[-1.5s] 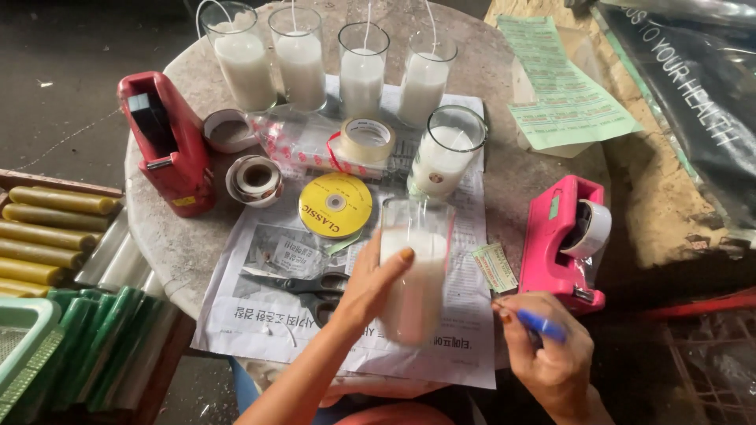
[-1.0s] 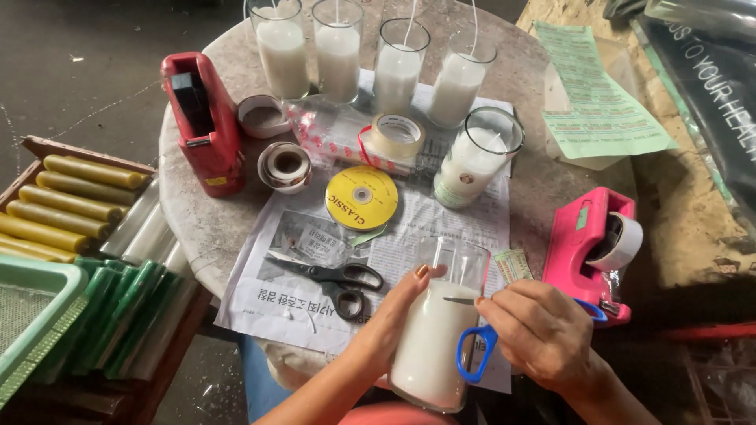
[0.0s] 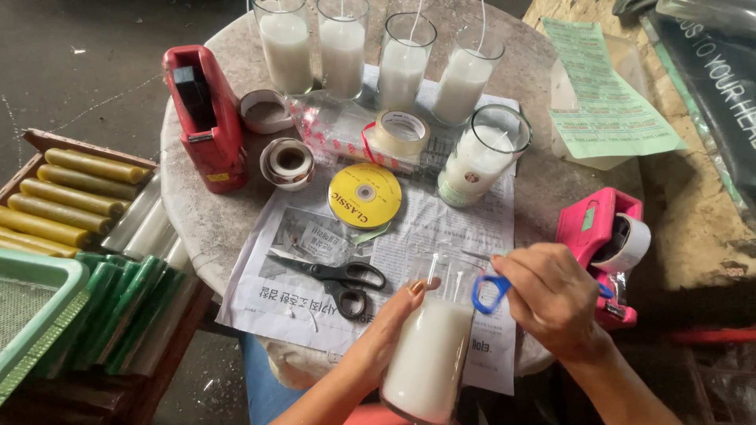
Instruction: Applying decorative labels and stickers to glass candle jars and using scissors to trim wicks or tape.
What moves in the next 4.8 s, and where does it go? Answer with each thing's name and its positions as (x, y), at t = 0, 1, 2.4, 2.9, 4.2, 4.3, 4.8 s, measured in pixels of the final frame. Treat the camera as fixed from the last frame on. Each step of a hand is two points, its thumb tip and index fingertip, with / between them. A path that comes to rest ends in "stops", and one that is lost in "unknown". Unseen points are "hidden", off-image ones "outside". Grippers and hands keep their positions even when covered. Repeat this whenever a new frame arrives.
glass jar with white candle: (432, 336) (424, 341) (422, 337) (423, 333) (426, 287) stops
blue-handled scissors: (514, 277) (510, 296) (538, 237) (491, 318) (527, 301) (520, 297) (546, 286)
left hand: (420, 295)/(440, 284) (417, 295)/(433, 281) (415, 300)/(427, 274) (419, 306)/(424, 277) (442, 290)/(449, 281) (447, 293)/(449, 281) (450, 290)/(446, 274)
right hand: (510, 265)/(499, 260) (511, 293)/(493, 280) (539, 236)/(542, 243) (488, 318)/(479, 303) (525, 311)/(533, 306) (526, 302)/(529, 306) (535, 304)/(533, 273)

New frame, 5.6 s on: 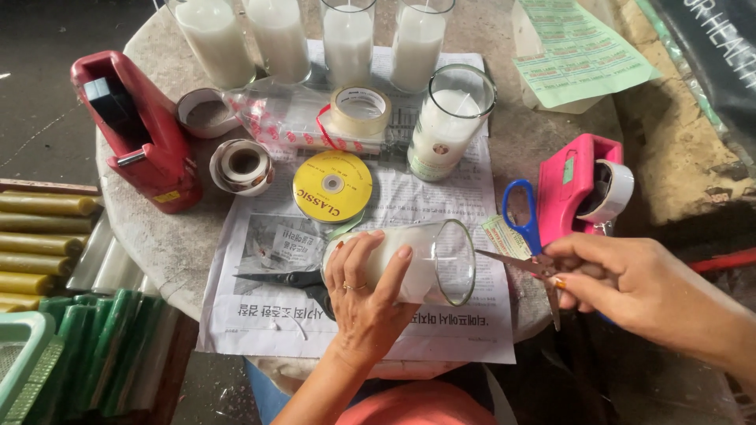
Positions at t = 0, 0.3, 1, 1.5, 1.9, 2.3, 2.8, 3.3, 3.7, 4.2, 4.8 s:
glass jar with white candle: (402, 263) (404, 267) (410, 268) (413, 267) (412, 289) (426, 314) (430, 313) (429, 317) (425, 312) (415, 307) (416, 308)
blue-handled scissors: (539, 262) (524, 261) (504, 259) (505, 254) (554, 243) (479, 221) (478, 221) (490, 210) (464, 239) (449, 249) (447, 238)
left hand: (433, 275)/(404, 252) (407, 271)/(416, 263) (417, 267)/(426, 267) (438, 274)/(425, 265) (411, 272)/(406, 226) (411, 278)/(430, 253) (414, 276)/(431, 255) (411, 276)/(433, 260) (404, 272)/(431, 259) (398, 265)/(421, 261) (395, 268)/(423, 262)
right hand: (562, 282)/(542, 267) (534, 277)/(538, 281) (517, 292)/(528, 296) (518, 284)/(526, 286) (546, 273)/(540, 254) (483, 232)/(489, 237) (486, 231)/(498, 241) (498, 222)/(505, 224) (473, 256)/(484, 259) (465, 267)/(475, 272) (460, 237)/(479, 248)

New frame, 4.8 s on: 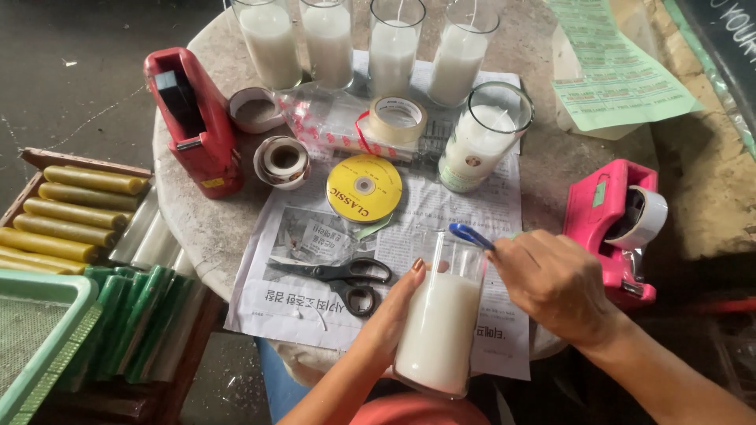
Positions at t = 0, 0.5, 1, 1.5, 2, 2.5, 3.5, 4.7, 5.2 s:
glass jar with white candle: (439, 313) (439, 283) (458, 200) (457, 193) (439, 192) (439, 192) (445, 192) (453, 209) (451, 210)
blue-handled scissors: (482, 244) outside (626, 149) (590, 155) stops
small green paper label: (532, 248) (532, 248) (532, 248) (532, 248) (519, 252) (535, 256) (528, 242) (462, 249) (460, 249)
left hand: (422, 271)/(449, 270) (449, 292)/(429, 225) (470, 242)/(440, 158) (473, 230)/(432, 150) (418, 246)/(363, 164) (393, 266)/(342, 187) (452, 241)/(423, 183) (453, 246)/(446, 202) (457, 248)/(443, 201)
right hand: (491, 246)/(510, 259) outside (632, 188)/(614, 164) (694, 180)/(692, 166) (559, 258)/(527, 242) (553, 237)/(553, 239) (555, 242)/(557, 225) (487, 248)/(489, 248) (484, 248)/(489, 252)

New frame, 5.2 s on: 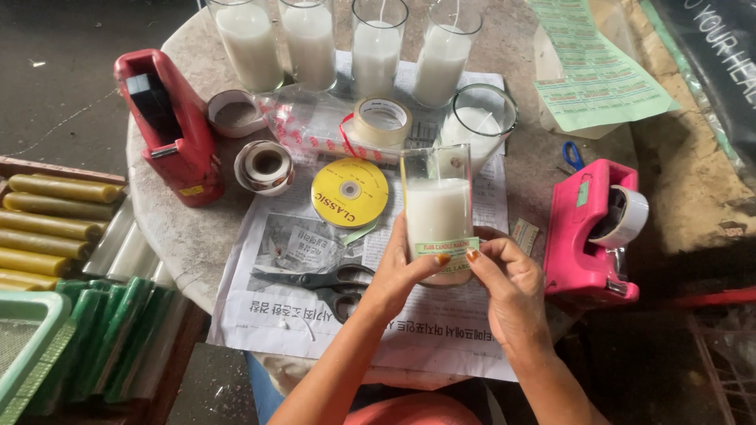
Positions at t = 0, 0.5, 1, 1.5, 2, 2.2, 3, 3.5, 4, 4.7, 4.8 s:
glass jar with white candle: (438, 215) (424, 214) (426, 212) (426, 216) (428, 215) (428, 217) (426, 212) (422, 214) (397, 222) (367, 235) (372, 237)
small green paper label: (448, 255) (438, 254) (438, 255) (438, 259) (429, 254) (427, 252) (461, 246) (463, 244) (465, 234) (432, 234) (430, 243)
left hand: (445, 255)/(430, 206) (431, 255)/(418, 209) (431, 257)/(418, 211) (434, 262)/(415, 208) (433, 257)/(415, 205) (425, 256)/(422, 214) (436, 262)/(437, 215) (439, 266)/(425, 215) (447, 270)/(418, 224) (400, 270)/(379, 221) (395, 274)/(369, 220)
right hand: (472, 252)/(477, 257) (658, 296)/(656, 288) (646, 298)/(647, 299) (534, 318)/(520, 322) (452, 251)/(482, 249) (455, 250)/(484, 233) (618, 279)/(613, 272) (592, 318)/(591, 316) (480, 275)/(481, 304) (404, 270)/(414, 270) (402, 272)/(409, 272)

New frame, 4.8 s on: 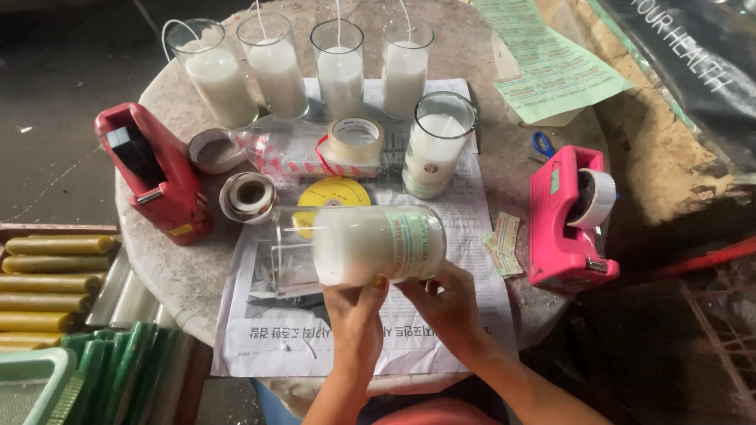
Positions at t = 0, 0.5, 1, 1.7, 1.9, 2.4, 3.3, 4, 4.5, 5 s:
glass jar with white candle: (360, 248) (430, 225) (422, 227) stops
round dark red sticker: hidden hidden hidden hidden hidden hidden hidden (278, 228) (290, 273) (417, 349)
left hand: (383, 279)/(355, 232) (430, 276)/(406, 202) (214, 214)/(218, 204) (249, 210)/(252, 206) (252, 225)/(256, 222) (271, 233)/(260, 222) (280, 220)/(286, 219) (271, 250)/(276, 234) (286, 287)/(290, 275) (383, 284)/(360, 208)
right hand: (396, 278)/(403, 277) (420, 355)/(437, 359) (306, 320)/(322, 319) (300, 250)/(299, 246) (299, 253)/(297, 249) (288, 223)/(280, 219) (294, 214)/(290, 211) (287, 242)/(278, 238) (291, 275)/(289, 269) (434, 356)/(433, 348)

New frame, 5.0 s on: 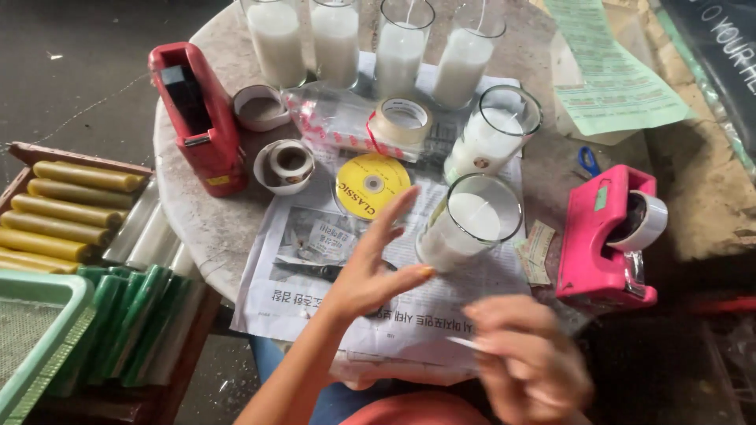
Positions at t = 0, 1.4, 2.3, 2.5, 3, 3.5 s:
glass jar with white candle: (468, 224) (459, 234) (566, 161) (560, 144) (559, 135) (559, 135)
round dark red sticker: (463, 342) (471, 248) (566, 179) (550, 163) (551, 152) (551, 152)
left hand: (429, 272)/(413, 192) (457, 201)/(471, 180) (377, 290)/(379, 239) (348, 283)/(348, 245) (300, 81)/(287, 56) (300, 42)/(241, 16)
right hand: (482, 352)/(481, 345) (470, 240)/(491, 232) (529, 173)/(618, 154) (520, 157)/(601, 143) (531, 208)/(612, 179) (485, 328)/(495, 298)

